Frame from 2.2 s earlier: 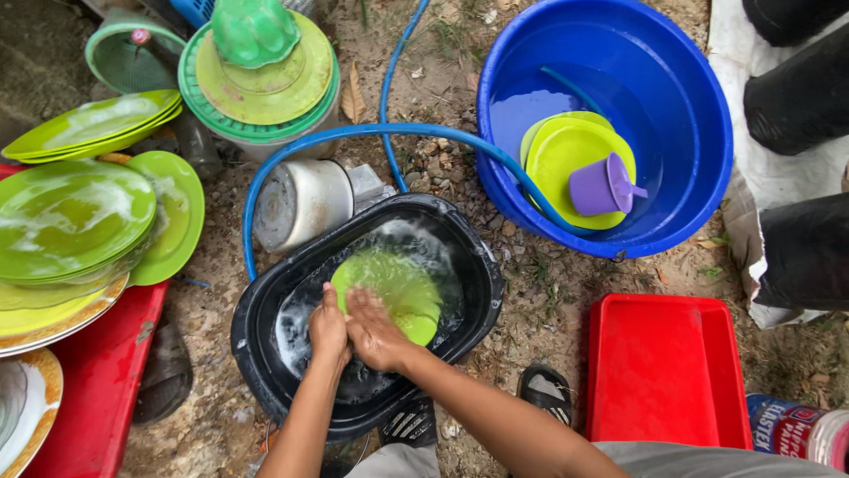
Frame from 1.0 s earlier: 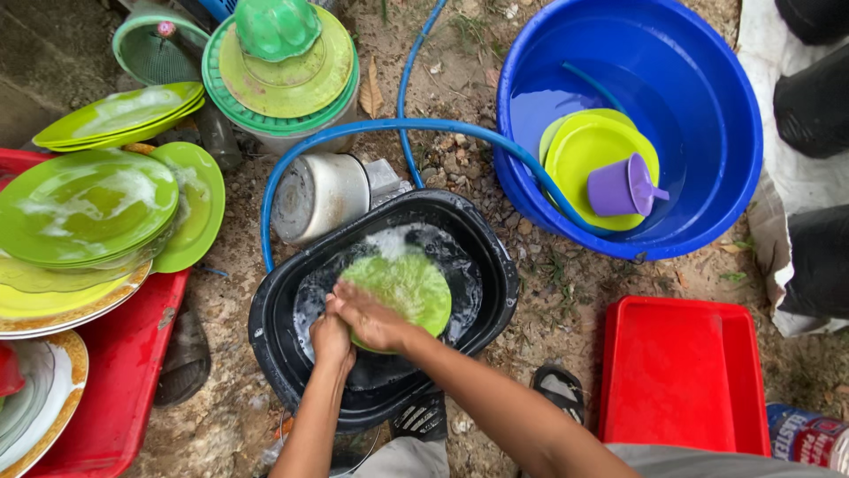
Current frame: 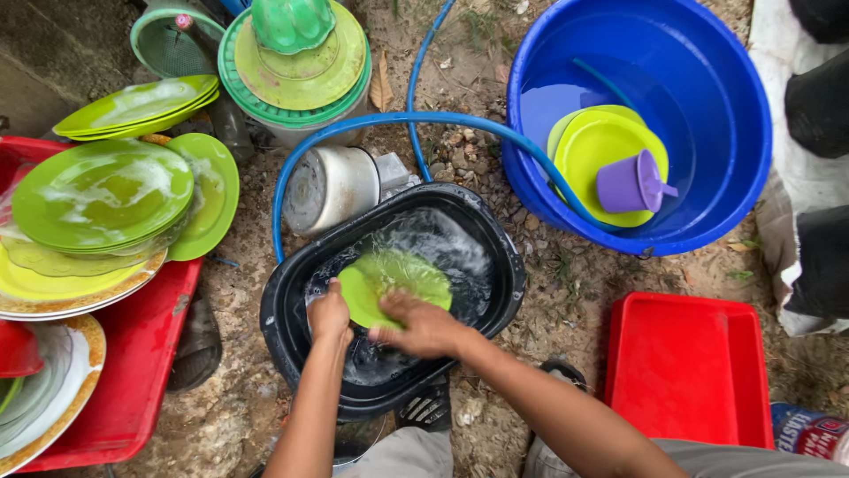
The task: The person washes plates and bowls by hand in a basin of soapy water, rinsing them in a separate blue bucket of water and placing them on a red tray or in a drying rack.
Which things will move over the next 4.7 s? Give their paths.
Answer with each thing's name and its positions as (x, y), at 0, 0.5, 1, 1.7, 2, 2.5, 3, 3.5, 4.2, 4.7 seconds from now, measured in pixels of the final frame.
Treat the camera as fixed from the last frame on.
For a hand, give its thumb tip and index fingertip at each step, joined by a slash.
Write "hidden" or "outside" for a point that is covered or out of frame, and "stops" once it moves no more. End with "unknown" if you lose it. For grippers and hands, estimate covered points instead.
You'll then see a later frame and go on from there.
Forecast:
green plastic plate: (394, 289) (403, 283) (398, 297) (396, 293) (395, 294) (395, 289) (392, 294) (402, 289) (417, 279) (406, 292)
left hand: (334, 276)/(348, 290) (329, 269)/(346, 268) (357, 285)/(371, 297) (338, 276)/(354, 284) (341, 282)/(358, 288) (360, 280)/(370, 286) (348, 286)/(362, 284) (353, 281)/(367, 290) (344, 241)/(367, 256) (366, 261)/(374, 254)
right hand: (380, 334)/(389, 303) (447, 260)/(440, 249) (371, 304)/(381, 274) (378, 320)/(395, 287) (396, 263)/(413, 251) (375, 254)/(387, 239) (379, 255)/(389, 240) (370, 332)/(386, 295) (437, 272)/(430, 262) (376, 283)/(382, 252)

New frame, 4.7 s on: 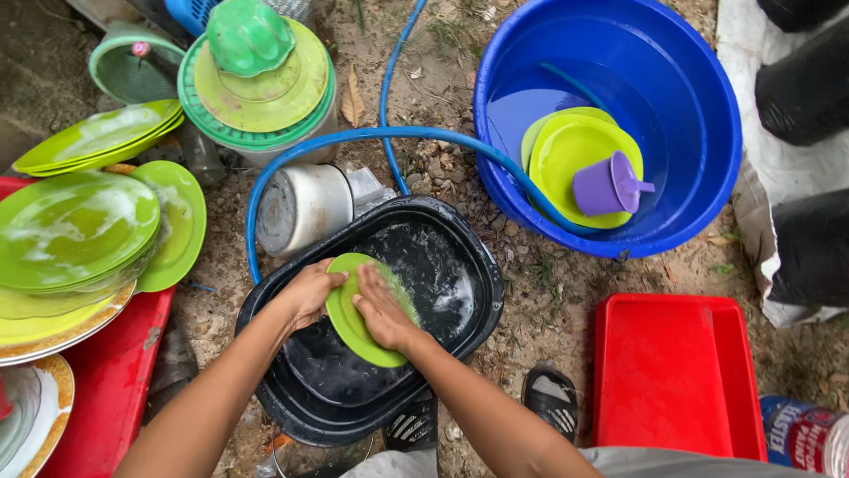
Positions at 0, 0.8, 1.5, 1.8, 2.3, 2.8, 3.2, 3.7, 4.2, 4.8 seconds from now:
green plastic plate: (370, 309) (379, 312) (514, 235) (552, 154) (612, 163) stops
green plastic plate: (72, 227) (72, 227) (72, 227) (72, 227) (72, 227) (89, 242) (108, 243) (102, 237) (92, 238) (189, 254)
left hand: (347, 274)/(356, 266) (347, 271)/(359, 272) (376, 249)/(363, 249) (382, 245)/(362, 230) (234, 236)/(225, 231) (143, 268)/(139, 263) (144, 290)/(140, 277) (138, 279)/(137, 275) (115, 268)/(114, 262) (144, 300)/(183, 282)
right hand: (358, 296)/(364, 264) (347, 351)/(373, 308) (575, 225)/(557, 222) (572, 181)/(576, 163) (448, 314)/(448, 285) (453, 381)/(451, 342) (456, 378)/(450, 341) (456, 378)/(448, 341) (453, 377)/(447, 340) (445, 362)/(442, 329)

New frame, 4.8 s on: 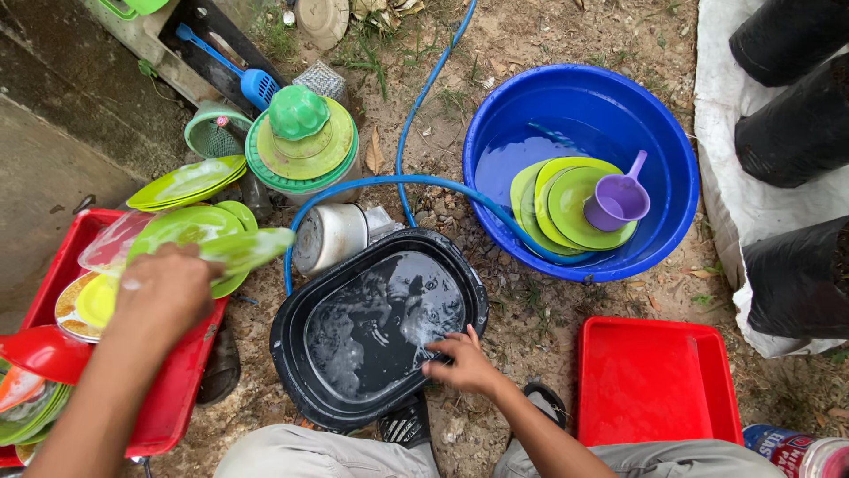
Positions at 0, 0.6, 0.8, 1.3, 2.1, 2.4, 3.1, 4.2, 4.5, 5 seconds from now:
green plastic plate: (228, 256) (416, 287) (475, 308) (497, 311) (438, 295) (393, 322) (397, 315) (392, 325) stops
left hand: (193, 286)/(222, 277) (383, 262)/(356, 242) (438, 281)/(441, 271) (463, 293)/(470, 290) (413, 269)/(401, 264) (374, 303)/(375, 310) (369, 279)/(377, 308) (374, 297)/(371, 308) (374, 314)/(377, 307) (376, 305)/(376, 295)
right hand: (426, 368)/(430, 343) (456, 302)/(461, 278) (457, 296)/(475, 270) (488, 303)/(498, 275) (524, 292)/(527, 282) (385, 325)/(380, 310) (380, 278)/(384, 277) (382, 292)/(398, 271) (380, 298)/(406, 279) (375, 293)/(375, 280)

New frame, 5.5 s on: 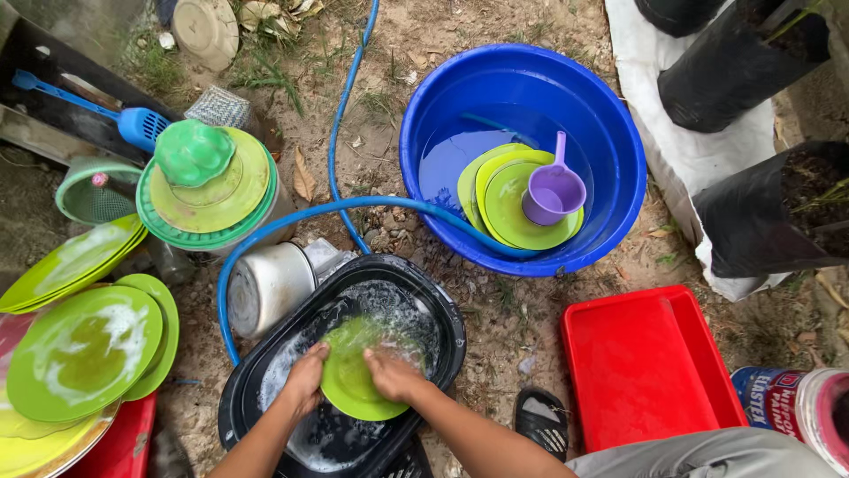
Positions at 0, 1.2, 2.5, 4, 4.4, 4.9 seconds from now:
green plastic plate: (370, 368) (391, 348) (372, 350) (376, 350) (377, 357) (366, 342)
left hand: (327, 342)/(346, 339) (355, 326)/(365, 321) (326, 316)/(344, 334) (330, 316)/(343, 340) (332, 313)/(348, 332) (319, 312)/(336, 332)
right hand: (366, 352)/(367, 354) (364, 331)/(375, 317) (353, 331)/(366, 312) (355, 383)/(367, 347) (376, 314)/(386, 301) (335, 382)/(329, 341)

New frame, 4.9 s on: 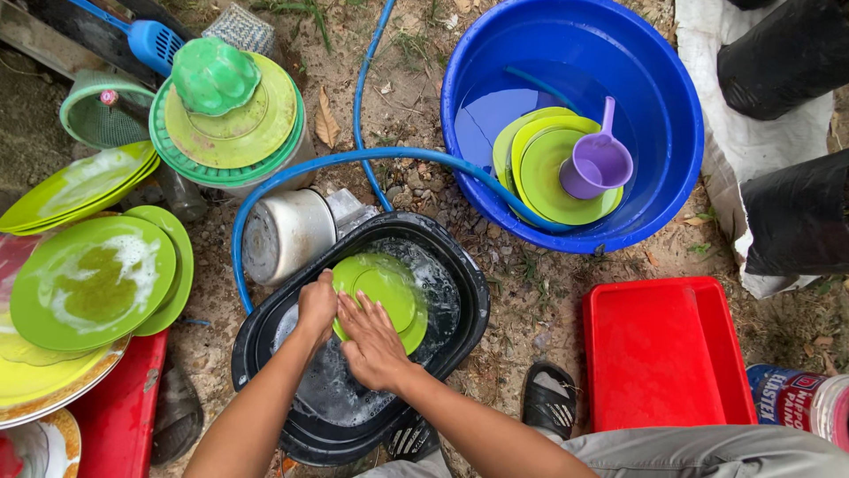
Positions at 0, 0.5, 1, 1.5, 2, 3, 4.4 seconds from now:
green plastic plate: (378, 305) (381, 313) (375, 319) (389, 320) (378, 304) (383, 304) (373, 312)
left hand: (330, 272)/(345, 293) (335, 271)/(344, 295) (344, 285)/(365, 290) (349, 279)/(370, 288) (329, 270)/(352, 277) (330, 274)/(349, 287) (330, 272)/(340, 285)
right hand: (349, 344)/(342, 302) (406, 264)/(420, 263) (373, 344)/(364, 324) (355, 312)/(364, 288) (369, 370)/(376, 327) (424, 277)/(434, 264) (381, 287)/(404, 272)

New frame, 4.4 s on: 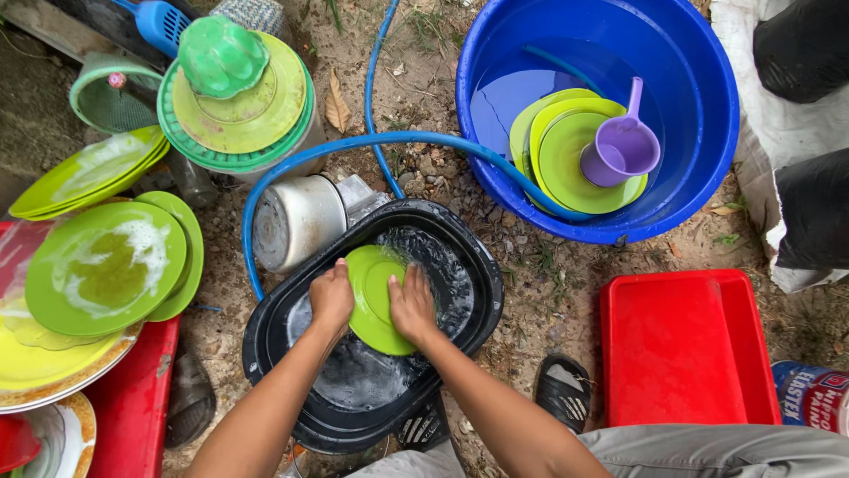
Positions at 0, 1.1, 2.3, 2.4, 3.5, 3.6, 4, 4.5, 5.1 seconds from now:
green plastic plate: (385, 300) (397, 308) (381, 305) (390, 313) (534, 184) (568, 136) (568, 151) (589, 143) (589, 143)
left hand: (342, 259)/(351, 273) (356, 271)/(366, 288) (341, 269)/(354, 260) (347, 273)/(361, 266) (357, 292)/(348, 297) (358, 305)/(343, 302) (338, 261)/(322, 266) (195, 293)/(157, 261) (128, 321)/(141, 313)
right hand: (393, 276)/(415, 261) (367, 331)/(368, 296) (351, 307)/(364, 271) (354, 307)/(371, 273) (560, 216)/(550, 208) (576, 190)/(574, 175) (538, 188)/(551, 169) (491, 241)/(487, 231) (500, 284)/(491, 278)

